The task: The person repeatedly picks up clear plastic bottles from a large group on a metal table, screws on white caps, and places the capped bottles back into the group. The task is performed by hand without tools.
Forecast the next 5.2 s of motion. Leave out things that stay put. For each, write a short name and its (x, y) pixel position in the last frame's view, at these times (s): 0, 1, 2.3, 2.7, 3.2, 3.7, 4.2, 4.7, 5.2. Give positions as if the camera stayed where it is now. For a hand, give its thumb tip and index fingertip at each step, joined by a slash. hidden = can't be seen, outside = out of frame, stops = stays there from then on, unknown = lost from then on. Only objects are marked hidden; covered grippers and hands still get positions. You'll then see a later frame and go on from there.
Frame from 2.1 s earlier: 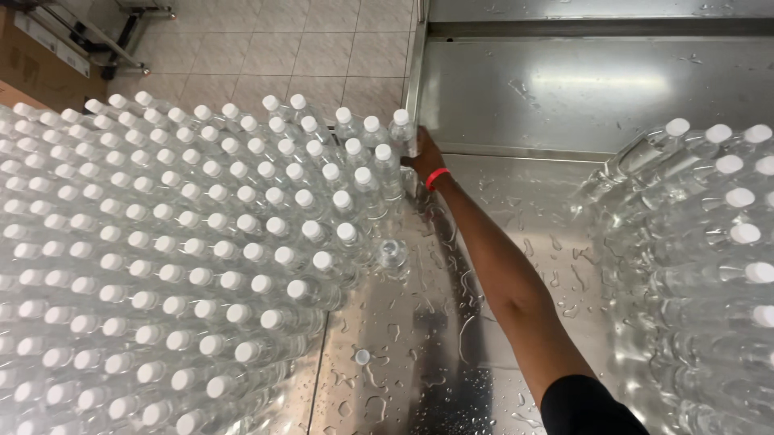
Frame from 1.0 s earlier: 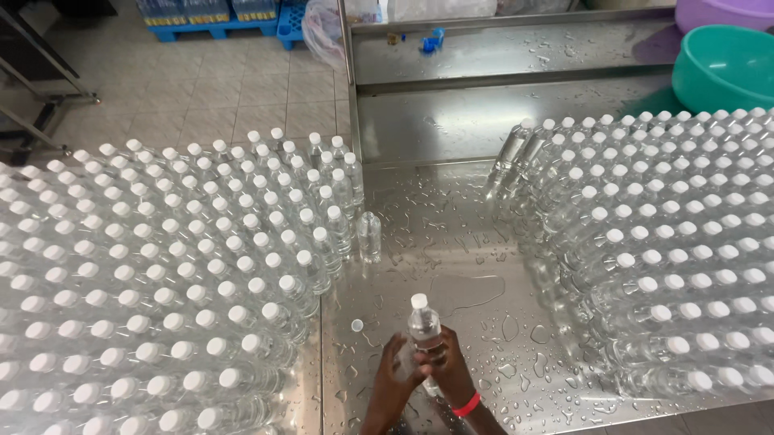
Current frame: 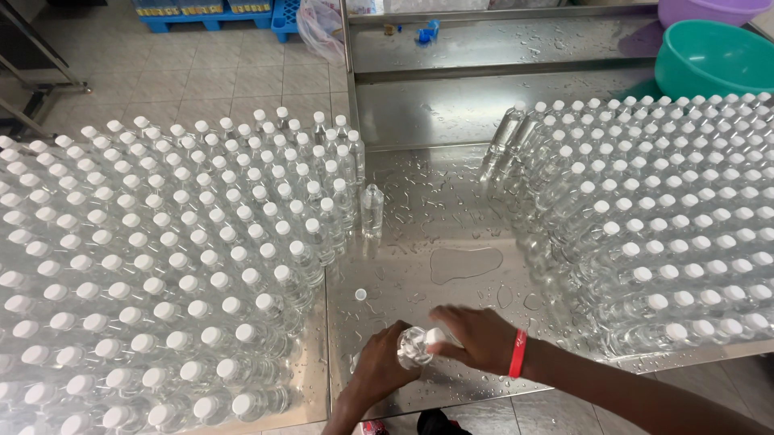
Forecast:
clear bottle with white cap: (414, 347) (448, 357) (518, 154) (514, 155) (515, 149) stops
clear bottle with white cap: (358, 158) (358, 158) (358, 158) (358, 158) (356, 157) (436, 231) (429, 309) (409, 322) (414, 334)
left hand: (422, 377)/(415, 339) (454, 387)/(445, 358) (411, 336)/(385, 316) (401, 391)/(376, 370) unknown
right hand: (432, 348)/(445, 343) (460, 336)/(475, 351) (514, 136)/(519, 130) (513, 134)/(522, 114) (346, 175)/(350, 142) (432, 244)/(438, 238) (431, 320)/(437, 322) (409, 363)/(416, 335) (436, 342)/(433, 318)

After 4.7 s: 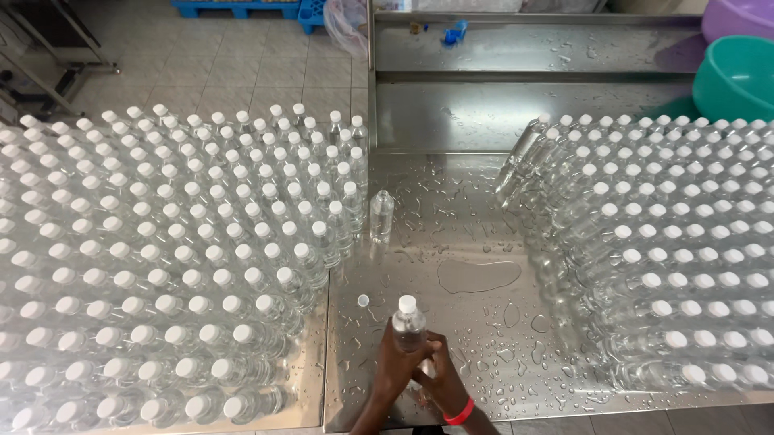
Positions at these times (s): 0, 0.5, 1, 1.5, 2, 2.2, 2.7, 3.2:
clear bottle with white cap: (410, 332) (413, 347) (409, 347) (426, 371) (448, 375) (469, 347) (486, 288) (534, 187)
left hand: (436, 352)/(413, 329) (419, 375)/(413, 340) (412, 377)/(406, 335) (425, 406)/(428, 371) (449, 418)/(456, 393) (461, 384)/(464, 355) (482, 310)/(488, 279) (453, 330)/(468, 306)
right hand: (407, 374)/(416, 346) (435, 358)/(434, 332) (440, 369)/(439, 341) (443, 389)/(457, 356) (472, 386)/(481, 358) (484, 326)/(502, 348) (516, 285)/(516, 283) (538, 177)/(547, 169)

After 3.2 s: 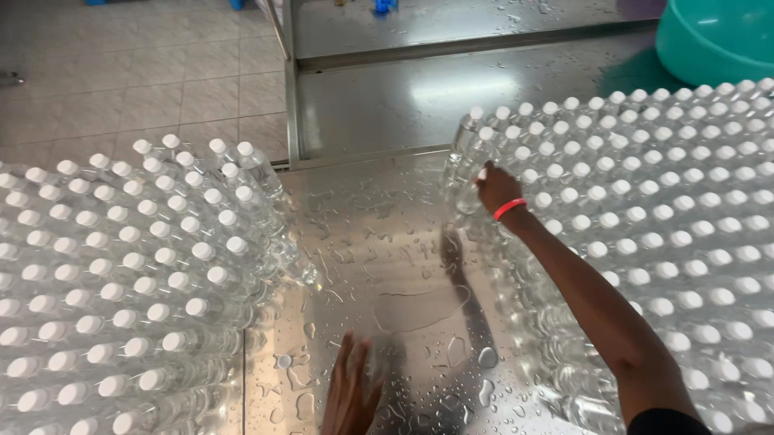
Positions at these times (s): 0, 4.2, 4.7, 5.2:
clear bottle with white cap: (469, 197) (477, 182) stops
clear bottle with white cap: (255, 266) (329, 314) (355, 383) (347, 393)
right hand: (475, 182)/(485, 171) (338, 317)/(346, 306) (361, 388)/(361, 377) (354, 395)/(353, 387)

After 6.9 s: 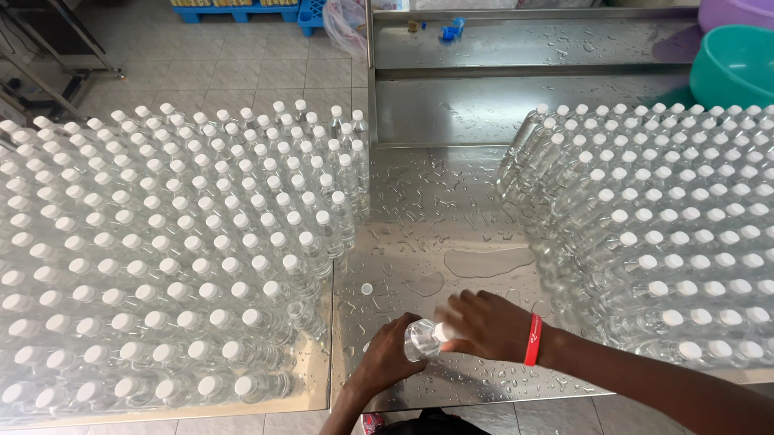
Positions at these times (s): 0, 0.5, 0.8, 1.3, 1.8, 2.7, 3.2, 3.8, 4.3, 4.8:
clear bottle with white cap: (422, 340) (437, 371) (444, 341) (464, 341) (481, 293) (547, 187) stops
clear bottle with white cap: (360, 170) (360, 170) (360, 170) (360, 170) (360, 170) (360, 170) (363, 171) (426, 313) (421, 330) (388, 324)
left hand: (426, 369)/(423, 330) (439, 413)/(446, 376) (453, 369)/(443, 332) (489, 366)/(464, 338) (507, 304)/(499, 277) (410, 371)/(382, 349) unknown
right hand: (444, 355)/(440, 326) (448, 392)/(463, 356) (466, 317)/(489, 343) (493, 320)/(509, 340) (516, 284)/(520, 289) (508, 186)/(505, 168) (346, 185)/(361, 151) (425, 318)/(418, 320) (414, 342)/(418, 327) (419, 363)/(411, 326)

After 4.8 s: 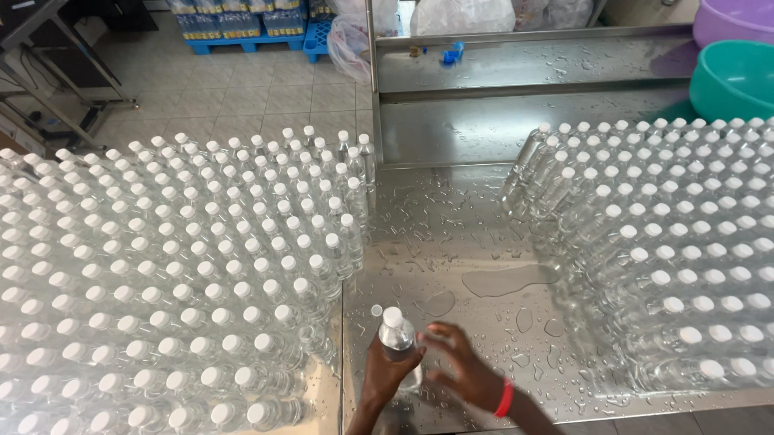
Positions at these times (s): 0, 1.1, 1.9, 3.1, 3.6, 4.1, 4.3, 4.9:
clear bottle with white cap: (398, 342) (438, 382) (467, 358) (566, 219) stops
clear bottle with white cap: (352, 243) (352, 243) (352, 243) (352, 243) (357, 240) (409, 277) (429, 313) (419, 327)
left hand: (426, 358)/(413, 343) (445, 421)/(442, 390) (470, 391)/(469, 358) (426, 392)/(414, 364) unknown
right hand: (430, 381)/(422, 344) (448, 382)/(455, 367) (503, 341)/(518, 360) (568, 206)/(579, 198) (361, 256)/(357, 222) (410, 288)/(404, 278) (427, 319)/(421, 327) (407, 366)/(422, 337)

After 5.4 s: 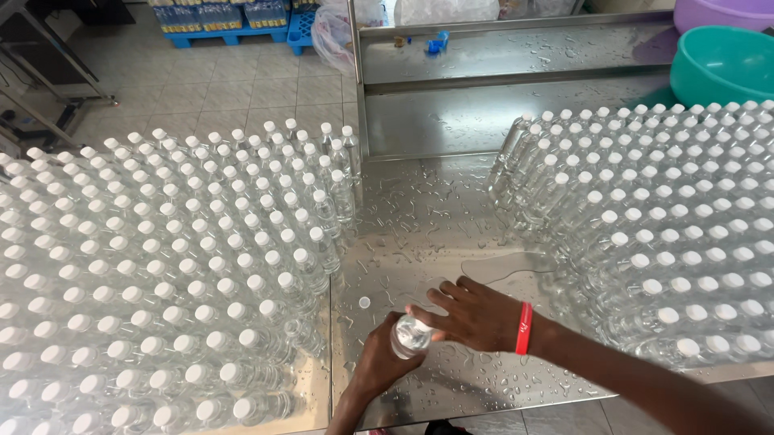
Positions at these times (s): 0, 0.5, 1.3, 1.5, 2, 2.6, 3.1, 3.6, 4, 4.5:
clear bottle with white cap: (410, 337) (404, 352) (430, 368) (428, 362) (437, 368) (433, 353) (526, 292) (557, 223) stops
left hand: (425, 362)/(411, 329) (420, 364)/(414, 341) (438, 398)/(427, 368) (435, 390)/(426, 361) (441, 400)/(429, 362) (444, 372)/(455, 345) (539, 332)/(516, 277) (416, 377)/(392, 347) (404, 409)/(382, 374) outside/(357, 409)
right hand: (433, 344)/(414, 316) (437, 329)/(474, 363) (454, 377)/(458, 352) (443, 347)/(477, 362) (453, 340)/(480, 364) (469, 368)/(488, 380) (537, 291)/(541, 291) (555, 210)/(565, 205) (472, 237)/(474, 225) (318, 277)/(325, 245)

